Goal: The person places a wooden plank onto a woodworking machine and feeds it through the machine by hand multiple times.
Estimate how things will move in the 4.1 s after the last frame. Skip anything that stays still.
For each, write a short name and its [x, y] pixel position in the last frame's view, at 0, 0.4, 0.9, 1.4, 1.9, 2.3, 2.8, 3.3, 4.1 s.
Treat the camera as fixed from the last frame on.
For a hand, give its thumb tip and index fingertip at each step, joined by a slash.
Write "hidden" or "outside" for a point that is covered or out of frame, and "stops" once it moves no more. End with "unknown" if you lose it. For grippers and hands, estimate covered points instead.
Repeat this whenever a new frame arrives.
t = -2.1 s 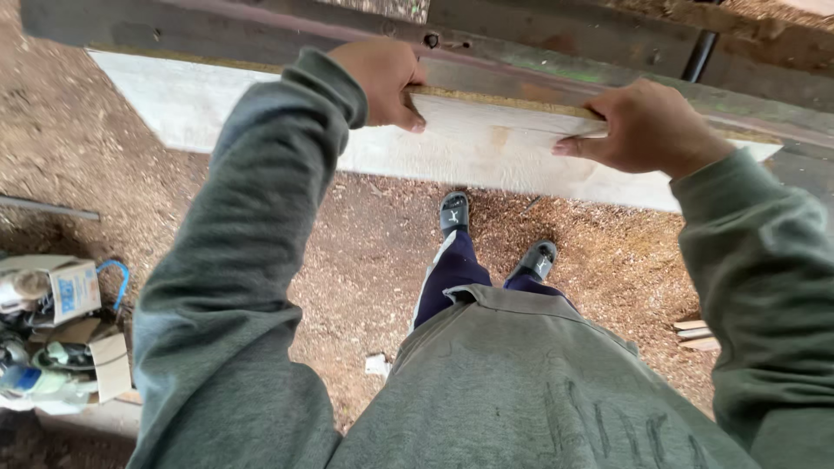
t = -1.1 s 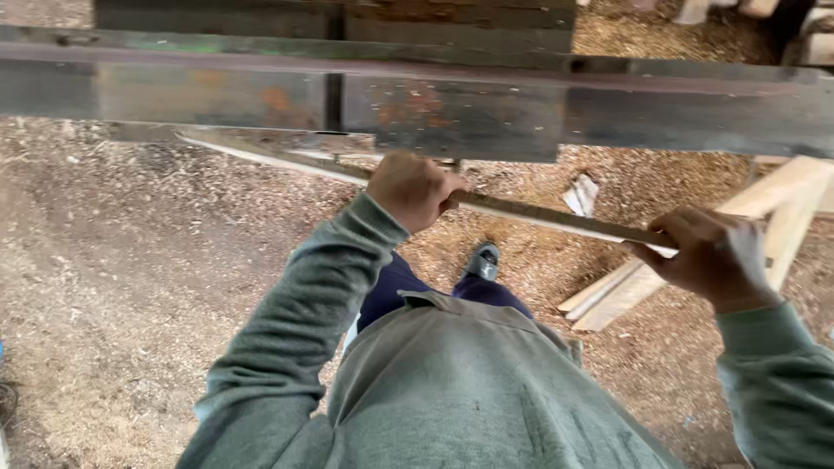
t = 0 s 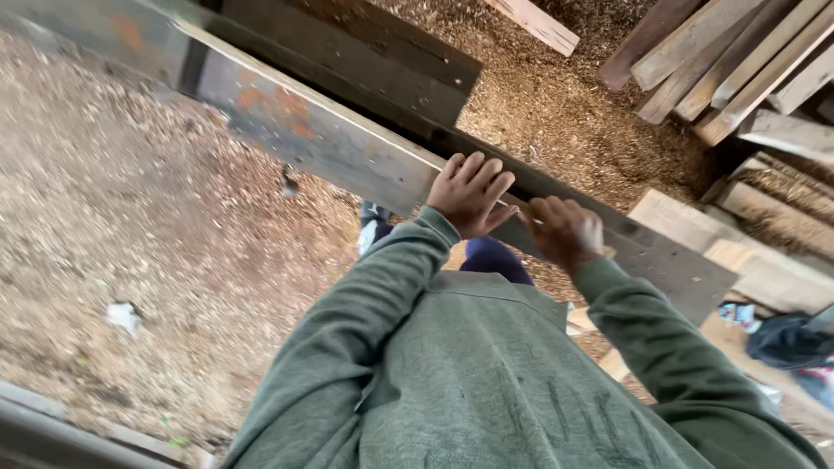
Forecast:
pale wide wooden plank: [414, 154] [435, 182] [431, 170] [433, 150] [437, 134] [419, 129] [399, 117] [387, 111] [362, 100]
left hand: [510, 207]/[505, 176] [488, 171]/[453, 141] [473, 180]/[417, 160] [470, 157]/[411, 141] [510, 162]/[455, 145] [453, 133]/[393, 129] [432, 121]/[366, 115] [426, 121]/[361, 113] [405, 110]/[341, 103]
right hand: [522, 213]/[539, 217] [541, 228]/[542, 215] [539, 221]/[526, 190] [538, 199]/[523, 163] [576, 195]/[562, 169] [578, 196]/[565, 168] [563, 186]/[548, 157] [553, 179]/[534, 153] [530, 172]/[515, 147]

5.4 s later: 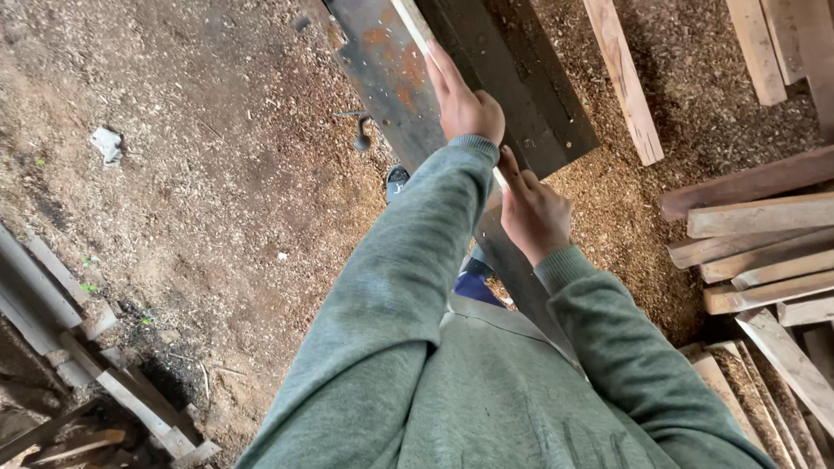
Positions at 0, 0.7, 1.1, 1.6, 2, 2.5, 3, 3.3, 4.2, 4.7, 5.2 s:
pale wide wooden plank: [425, 42] [412, 14] outside outside outside outside outside outside outside outside outside
left hand: [469, 104]/[425, 45] [462, 75]/[415, 11] [467, 57]/outside [467, 41]/outside outside [494, 46]/outside [456, 64]/[463, 34] [450, 45]/[460, 10] outside outside outside
right hand: [511, 185]/[503, 148] [506, 165]/[501, 127] [506, 155]/[502, 112] [519, 149]/[518, 113] [511, 114]/[515, 69] [505, 130]/[501, 97] [490, 115]/[491, 78] [487, 98]/[490, 57] [482, 53]/outside outside [468, 70]/[503, 91]

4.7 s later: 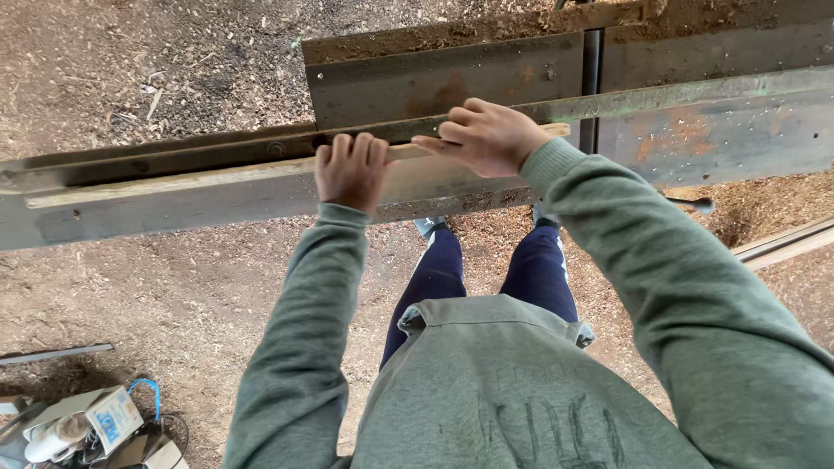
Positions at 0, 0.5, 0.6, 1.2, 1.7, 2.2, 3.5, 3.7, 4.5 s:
pale wide wooden plank: [302, 169] [358, 208] [370, 228] [509, 182] [485, 224] [473, 265] [448, 252] [436, 253] [416, 243]
left hand: [398, 154]/[372, 151] [433, 192]/[410, 178] [463, 216]/[441, 183] [502, 206]/[531, 196] [461, 223]/[515, 196] [401, 238]/[429, 192] [515, 329]/[447, 250] [499, 318]/[454, 242] [524, 297]/[458, 264]
right hand: [454, 146]/[414, 138] [502, 189]/[533, 171] [541, 219]/[571, 200] [698, 264]/[679, 256] [664, 315]/[633, 266] [629, 383]/[571, 328] [582, 373]/[573, 337] [585, 378]/[579, 357] [607, 373]/[587, 316]

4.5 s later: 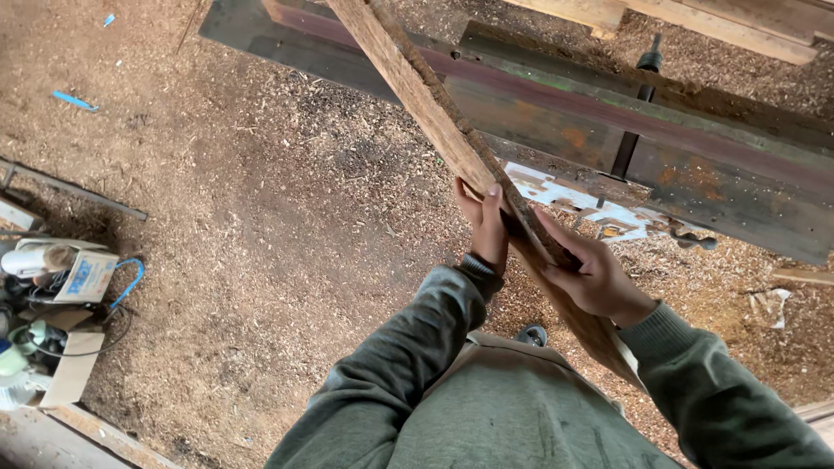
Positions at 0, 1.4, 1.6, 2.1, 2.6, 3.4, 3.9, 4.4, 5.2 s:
pale wide wooden plank: [437, 117] [764, 199] [693, 233] [685, 235] [693, 230] [737, 265] [744, 256] [728, 257] [715, 254]
left hand: [497, 188]/[460, 176] [743, 339]/[715, 324] [743, 304]/[734, 268] [674, 236]/[674, 224] [728, 253]/[723, 232] [738, 253]/[752, 241] [712, 246]/[714, 234] [702, 244]/[705, 238] [686, 243]/[689, 237]
right hand: [543, 269]/[538, 209] outside outside [754, 272]/[776, 278] [779, 261]/[781, 248] outside outside outside outside

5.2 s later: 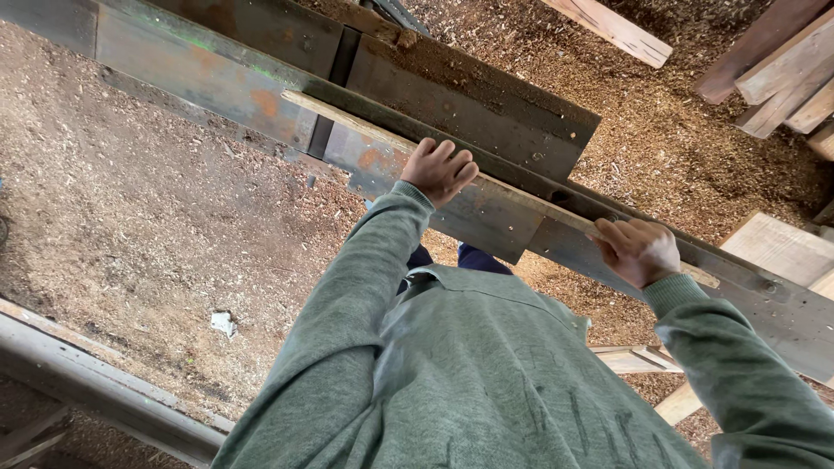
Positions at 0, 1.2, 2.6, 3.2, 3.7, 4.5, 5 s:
pale wide wooden plank: [493, 185] [467, 175] [405, 140] [395, 130] [359, 109] [358, 103] [350, 97]
left hand: [464, 174]/[464, 169] [441, 162]/[437, 159] [373, 126]/[371, 127] [353, 109]/[351, 109] [320, 96]/[311, 87] [307, 81]/[301, 80] [298, 74]/[294, 73]
right hand: [596, 231]/[601, 232] [579, 212]/[576, 216] [509, 180]/[519, 181] [500, 164]/[503, 165] [458, 144]/[466, 143] [455, 129]/[468, 136] [449, 127]/[458, 129]

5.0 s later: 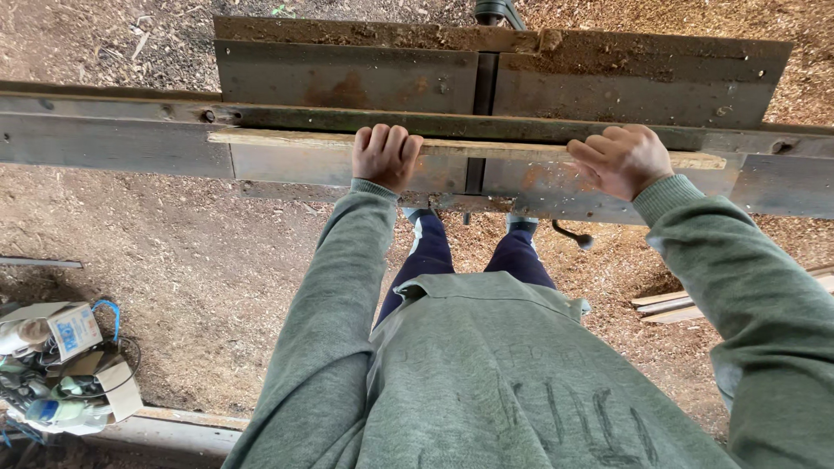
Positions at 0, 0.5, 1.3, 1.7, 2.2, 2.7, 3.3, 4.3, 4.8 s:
pale wide wooden plank: [467, 150] [451, 144] [434, 142] [431, 140] [432, 148] [420, 147] [377, 144] [306, 149] [326, 162]
left hand: [413, 142]/[412, 142] [398, 133]/[395, 139] [382, 134]/[380, 138] [383, 138]/[372, 139] [395, 149]/[379, 144] [439, 133]/[434, 142] [395, 126]/[390, 137] [337, 132]/[322, 140] [429, 151]/[402, 125]
right hand: [572, 153]/[584, 152] [557, 145]/[571, 147] [545, 143]/[558, 145] [541, 136]/[554, 138] [535, 141]/[549, 143] [526, 143]/[536, 141] [488, 140]/[485, 133] [419, 150]/[417, 140] [507, 135]/[532, 143]

